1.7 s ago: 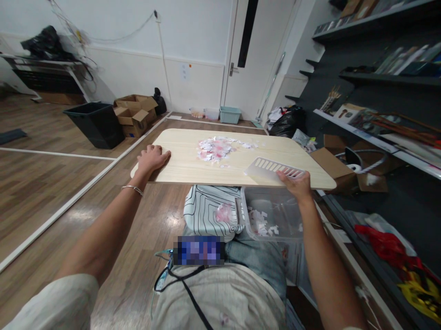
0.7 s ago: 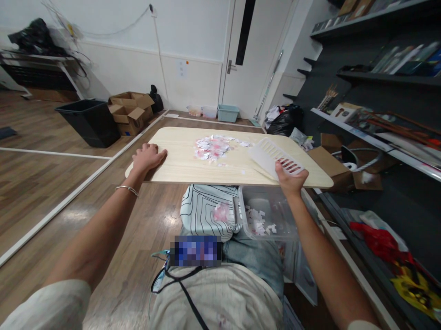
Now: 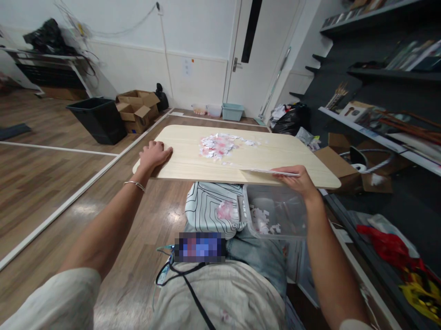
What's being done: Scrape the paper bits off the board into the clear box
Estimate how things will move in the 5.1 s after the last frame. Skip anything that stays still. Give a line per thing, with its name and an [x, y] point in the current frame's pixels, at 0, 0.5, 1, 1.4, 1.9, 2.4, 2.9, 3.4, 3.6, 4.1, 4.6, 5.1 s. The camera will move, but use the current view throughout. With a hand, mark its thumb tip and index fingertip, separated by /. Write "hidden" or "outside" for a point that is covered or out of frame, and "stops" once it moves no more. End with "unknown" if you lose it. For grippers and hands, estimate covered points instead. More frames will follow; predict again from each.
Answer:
white slotted plastic scraper: [270, 172] [294, 164] [286, 163] [285, 164] [281, 160] [278, 157] [274, 157] [274, 168] [273, 168] [268, 166] [255, 166] [253, 166]
right hand: [271, 177]/[272, 175] [295, 165]/[302, 164] [294, 159]/[296, 167] [289, 160]/[303, 159] [288, 163]/[294, 152] [283, 160]/[289, 155] [287, 159]/[282, 157] [282, 165]/[275, 160] [279, 169]/[270, 162] [281, 163]/[271, 161] [265, 159]/[258, 161] [262, 161]/[253, 163]

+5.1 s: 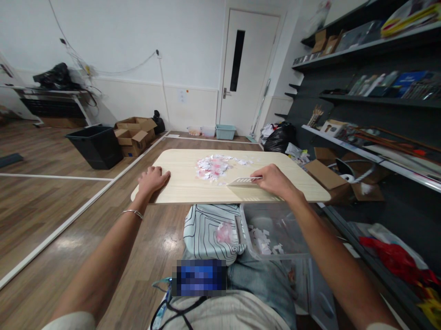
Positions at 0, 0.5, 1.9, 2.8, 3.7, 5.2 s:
white slotted plastic scraper: [247, 185] [262, 187] [262, 182] [259, 177] [257, 180] [238, 185]
right hand: [255, 180]/[247, 182] [270, 184]/[265, 189] [261, 176]/[278, 182] [259, 176]/[261, 177] [263, 180]/[265, 178] [251, 184]/[241, 188]

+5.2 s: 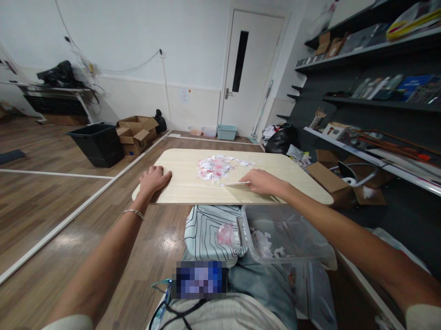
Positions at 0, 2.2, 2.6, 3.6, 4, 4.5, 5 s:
white slotted plastic scraper: [240, 186] [255, 191] [256, 192] [279, 190] [266, 195] [270, 201] [244, 189]
right hand: [253, 186]/[243, 190] [271, 192]/[251, 191] [272, 192]/[252, 191] [285, 197]/[275, 198] [280, 197]/[276, 204] [285, 203]/[285, 209] [254, 193]/[239, 192]

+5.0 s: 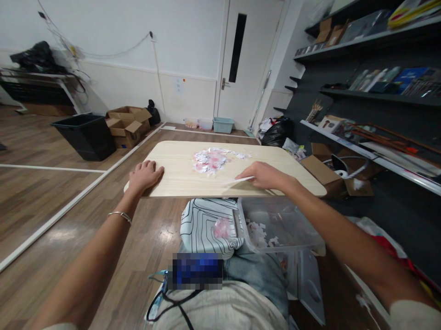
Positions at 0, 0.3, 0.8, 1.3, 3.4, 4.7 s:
white slotted plastic scraper: [240, 182] [233, 188] [251, 192] [263, 185] [241, 180] [244, 177]
left hand: [162, 167]/[158, 167] [161, 167]/[158, 167] [161, 167]/[157, 165] [162, 167]/[158, 166] [223, 171]/[224, 178] [195, 172]/[194, 189]
right hand: [250, 185]/[235, 184] [249, 186]/[231, 188] [263, 191]/[247, 192] [272, 185]/[264, 189] [239, 170]/[234, 175] [246, 175]/[239, 174]

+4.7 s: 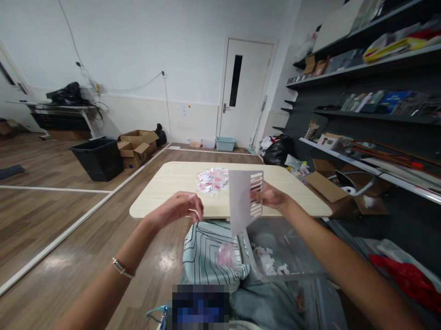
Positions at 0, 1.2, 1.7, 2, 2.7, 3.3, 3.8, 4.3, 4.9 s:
white slotted plastic scraper: [245, 198] [271, 180] [268, 177] [270, 182] [283, 203] [284, 210] [278, 202] [266, 205] [266, 208]
left hand: [197, 194]/[197, 211] [164, 188]/[164, 188] stops
right hand: [246, 196]/[240, 195] [280, 182]/[269, 178] [271, 182]/[270, 180] [272, 183]/[271, 181] [296, 206]/[278, 202] [300, 214]/[281, 211] [285, 203]/[282, 201] [276, 209]/[272, 206] [272, 212]/[271, 212]

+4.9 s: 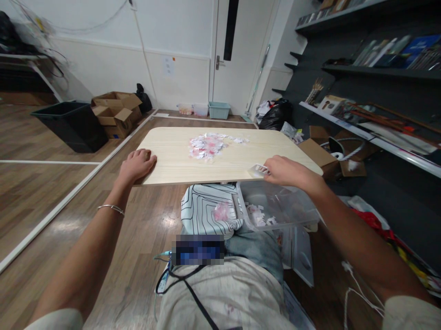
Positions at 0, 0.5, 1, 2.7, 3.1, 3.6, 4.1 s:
white slotted plastic scraper: [262, 171] [272, 173] [260, 168] stops
left hand: [154, 156]/[153, 156] [155, 156]/[153, 155] [155, 156]/[154, 155] [154, 156]/[153, 157] [162, 226]/[160, 232] [178, 246]/[174, 249] [183, 244]/[172, 248]

